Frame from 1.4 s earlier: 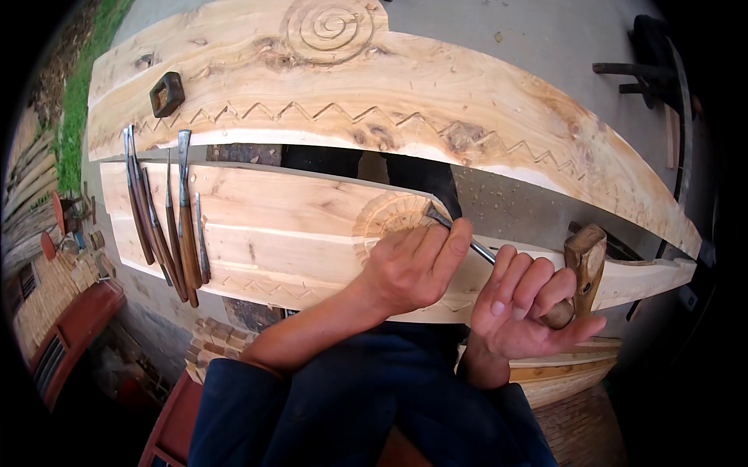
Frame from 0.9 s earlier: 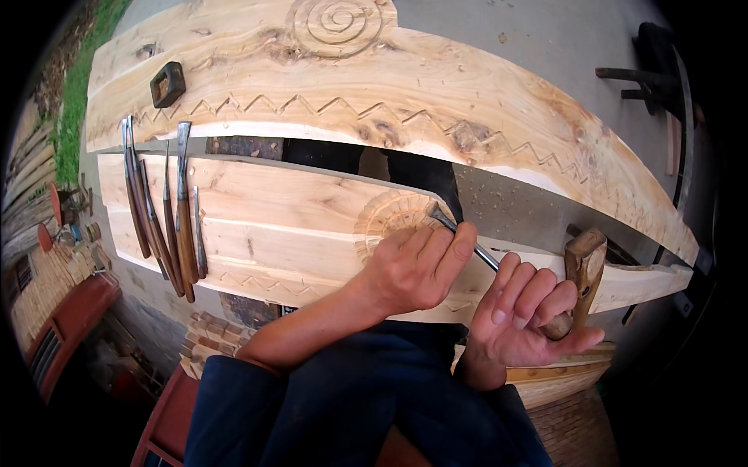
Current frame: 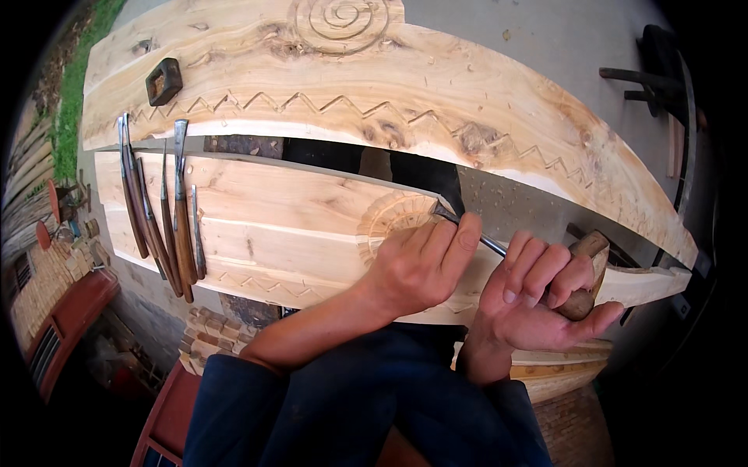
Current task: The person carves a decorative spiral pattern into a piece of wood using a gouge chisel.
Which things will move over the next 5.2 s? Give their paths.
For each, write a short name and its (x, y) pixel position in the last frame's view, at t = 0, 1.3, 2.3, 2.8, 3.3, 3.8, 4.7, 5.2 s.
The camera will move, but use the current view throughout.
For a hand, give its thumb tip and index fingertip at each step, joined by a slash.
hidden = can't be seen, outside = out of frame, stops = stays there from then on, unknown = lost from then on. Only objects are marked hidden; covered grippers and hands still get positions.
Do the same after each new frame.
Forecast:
steel gouge chisel with wooden handle: (499, 251) (358, 246) (361, 227) (360, 161) (491, 303) (499, 280) (491, 273) (487, 158)
left hand: (453, 230)/(468, 211) (417, 228)/(408, 205) (406, 210)/(403, 197) (427, 220)/(415, 194) (465, 256)/(487, 249) (471, 245)/(485, 229) (465, 238)/(480, 226) (458, 195)/(458, 176)
right hand: (623, 318)/(553, 304) (197, 340)/(283, 280) (202, 287)/(289, 256) (320, 160)/(361, 205) (557, 418)/(510, 378) (596, 350)/(529, 352) (583, 354)/(521, 335) outside/(505, 86)

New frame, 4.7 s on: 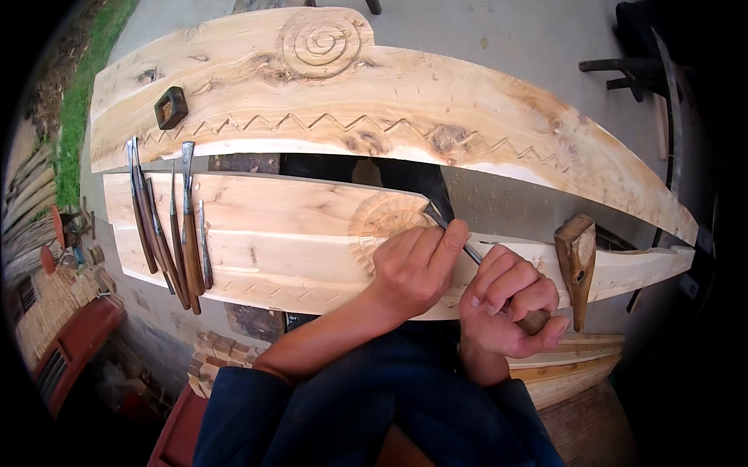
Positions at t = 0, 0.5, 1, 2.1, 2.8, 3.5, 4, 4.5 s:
steel gouge chisel with wooden handle: (477, 257) (450, 145) (436, 145) (411, 143) (503, 306) (486, 266) (487, 255) (489, 254)
left hand: (453, 232)/(464, 216) (438, 188)/(436, 172) (438, 177)/(428, 173) (432, 182)/(426, 180) (471, 276)/(491, 268) (453, 255)/(469, 232) (453, 249)/(470, 223) (456, 242)/(469, 216)
right hand: (578, 322)/(512, 312) outside/(442, 79) (421, 9)/(407, 88) (341, 76)/(377, 131) (522, 347)/(533, 329) (498, 290)/(496, 264) (508, 281)/(500, 253) (506, 282)/(504, 257)

